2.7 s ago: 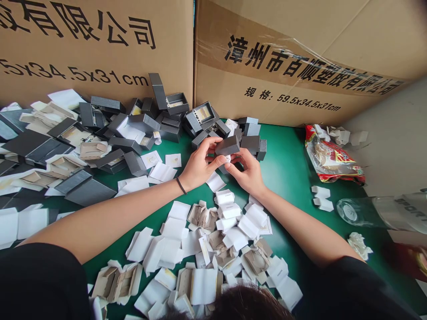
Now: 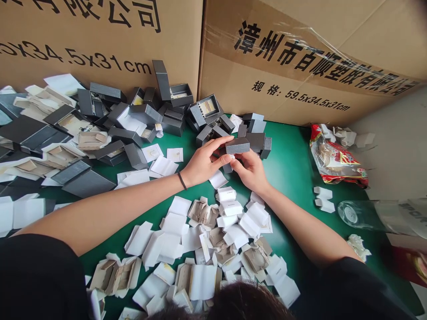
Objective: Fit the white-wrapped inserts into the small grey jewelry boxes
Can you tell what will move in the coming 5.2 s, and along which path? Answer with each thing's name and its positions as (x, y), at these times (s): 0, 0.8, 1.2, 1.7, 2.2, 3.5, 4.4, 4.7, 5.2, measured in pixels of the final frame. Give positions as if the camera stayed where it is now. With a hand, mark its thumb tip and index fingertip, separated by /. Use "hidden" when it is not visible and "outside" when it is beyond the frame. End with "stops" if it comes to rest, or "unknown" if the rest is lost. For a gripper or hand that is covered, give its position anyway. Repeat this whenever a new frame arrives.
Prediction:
small grey jewelry box: (237, 148) (232, 140) (230, 145) (233, 148) (235, 148) (230, 149) stops
left hand: (232, 157)/(233, 137) (228, 147)/(229, 134) (232, 154)/(230, 134) (230, 158)/(235, 142) (229, 153)/(233, 141) (231, 156)/(231, 141) (231, 155)/(234, 138) (232, 154)/(230, 141) (231, 157)/(227, 148)
right hand: (231, 159)/(230, 158) (228, 160)/(230, 148) (229, 159)/(230, 152) (227, 160)/(225, 158) (228, 160)/(226, 156) (228, 160)/(225, 156) (235, 153)/(231, 150) (238, 152)/(237, 152) (234, 153)/(236, 154)

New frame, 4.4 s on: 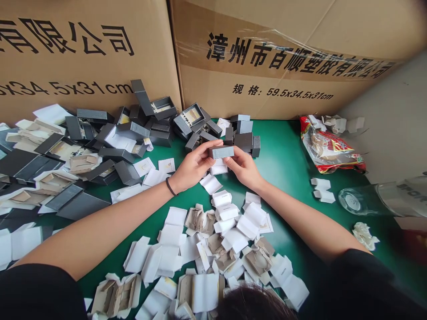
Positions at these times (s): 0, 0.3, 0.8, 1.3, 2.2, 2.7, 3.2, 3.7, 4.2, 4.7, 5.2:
small grey jewelry box: (222, 153) (220, 153) (220, 156) (214, 159) (223, 153) (220, 149) (222, 150) (220, 151) (226, 160) (229, 165) (227, 161)
left hand: (219, 160)/(221, 143) (220, 159)/(218, 146) (220, 162)/(217, 153) (214, 165)/(214, 156) (224, 161)/(211, 158) (221, 160)/(211, 155) (222, 162)/(211, 155) (222, 163)/(208, 159) (223, 172)/(226, 151) (220, 175)/(233, 163) (218, 172)/(230, 156)
right hand: (223, 157)/(221, 155) (226, 156)/(227, 156) (223, 157)/(226, 158) (222, 161)/(223, 158) (224, 157)/(227, 163) (216, 172)/(218, 158) (214, 172)/(218, 160) (213, 173)/(216, 163) (221, 164)/(220, 158) (220, 169)/(218, 158) (226, 160)/(227, 159)

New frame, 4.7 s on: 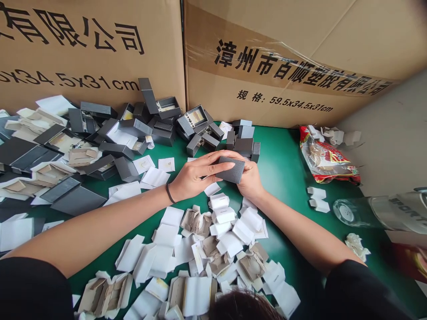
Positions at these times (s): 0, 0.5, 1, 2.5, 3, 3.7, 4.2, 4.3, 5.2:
small grey jewelry box: (230, 169) (228, 164) (225, 159) (197, 146) hidden hidden (179, 142) stops
small grey jewelry box: (193, 120) (193, 120) (193, 120) (193, 120) (193, 120) (209, 151) (216, 165) (215, 161) (227, 158)
small white card: hidden hidden hidden hidden hidden (232, 155) (237, 151) (239, 153) (226, 162)
left hand: (219, 177)/(234, 166) (217, 174)/(231, 160) (220, 176)/(223, 154) (218, 153)/(210, 146) (207, 156)/(216, 145) (212, 148)/(211, 145) (224, 162)/(227, 160) (224, 157)/(226, 155) (227, 154)/(228, 146)
right hand: (220, 172)/(219, 161) (226, 164)/(227, 163) (226, 168)/(224, 145) (222, 167)/(220, 158) (212, 177)/(212, 176) (237, 154)/(233, 159) (239, 154)/(238, 151) (248, 155)/(244, 153) (230, 162)/(227, 161)

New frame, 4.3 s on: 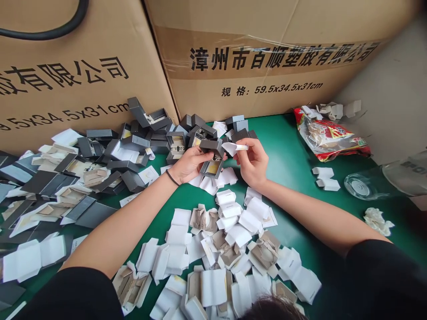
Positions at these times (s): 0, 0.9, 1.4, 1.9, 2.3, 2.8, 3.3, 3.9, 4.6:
small grey jewelry box: (212, 159) (223, 154) (222, 154) (227, 155) (226, 155) stops
small white card: (232, 148) (222, 159) (218, 158) (218, 160) (217, 162) (217, 159) (217, 160) (219, 159) (220, 156)
left hand: (217, 154)/(221, 152) (219, 150)/(221, 143) (224, 159)/(219, 143) (218, 164)/(222, 145) (218, 165)/(222, 149) (220, 165)/(221, 148) (217, 165)/(219, 147) (221, 166)/(222, 152) (219, 163)/(220, 150)
right hand: (240, 147)/(237, 147) (225, 158)/(224, 158) (223, 158)/(223, 159) (223, 162)/(222, 163) (221, 164)/(219, 161) (225, 157)/(225, 159) (225, 157)/(223, 157) (225, 156)/(225, 156) (227, 152)/(225, 153)

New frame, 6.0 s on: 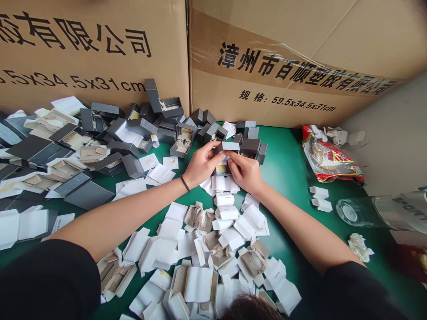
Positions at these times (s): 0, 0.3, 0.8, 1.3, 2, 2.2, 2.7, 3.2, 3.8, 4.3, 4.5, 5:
small grey jewelry box: (227, 157) (218, 153) (214, 148) (219, 153) (220, 155) (218, 154) (219, 154) (223, 153) (225, 152) (222, 153) (223, 155) (223, 161)
small white card: (225, 157) (219, 153) (216, 148) hidden hidden hidden hidden hidden hidden hidden hidden hidden
small white card: hidden hidden hidden (249, 166) (246, 163) (244, 163) (227, 154) (229, 152) (229, 149) (225, 152) (224, 156) (222, 158)
left hand: (223, 155)/(223, 147) (217, 148)/(216, 145) (213, 142)/(214, 142) (217, 148)/(219, 147) (220, 152)/(218, 155) (218, 149)/(219, 151) (219, 149)/(219, 150) (223, 147)/(222, 149) (226, 149)/(221, 153) (227, 148)/(221, 154) (228, 148)/(221, 153) (229, 161)/(220, 157)
right hand: (230, 161)/(222, 153) (233, 165)/(225, 161) (228, 173)/(221, 175) (253, 201)/(245, 191) (250, 170)/(247, 160) (252, 167)/(243, 159) (233, 154)/(230, 155) (236, 151)/(234, 151) (239, 150)/(238, 152) (233, 152)/(230, 153) (232, 152)/(228, 152) (232, 152)/(238, 144)

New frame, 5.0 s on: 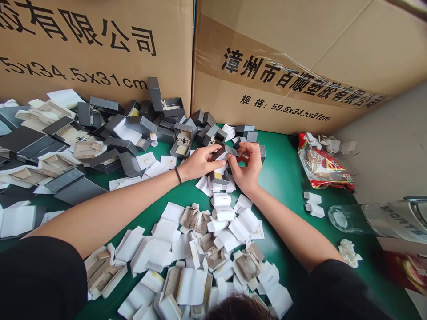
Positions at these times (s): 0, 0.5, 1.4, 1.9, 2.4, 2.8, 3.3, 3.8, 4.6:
small grey jewelry box: (222, 164) (222, 162) (206, 147) (213, 167) (216, 170) (210, 159) (200, 146) (200, 147) (206, 147)
small white card: (222, 160) (220, 165) (208, 139) (222, 159) (225, 163) (217, 152) hidden hidden (206, 140)
white-wrapped insert: hidden hidden (218, 180) (231, 168) (231, 173) (227, 165) (221, 148) (220, 148) (238, 139)
left hand: (228, 164)/(219, 160) (228, 156)/(219, 159) (206, 134)/(213, 144) (224, 157)/(225, 161) (228, 161)/(225, 166) (220, 147)/(222, 155) (205, 133)/(212, 136) (206, 134)/(214, 139) (209, 135)/(219, 139)
right hand: (231, 155)/(238, 148) (229, 157)/(229, 152) (208, 183)/(216, 180) (235, 151)/(235, 152) (239, 153)/(237, 148) (229, 156)/(232, 144) (217, 162)/(223, 145) (219, 162)/(221, 145) (237, 155)/(243, 143)

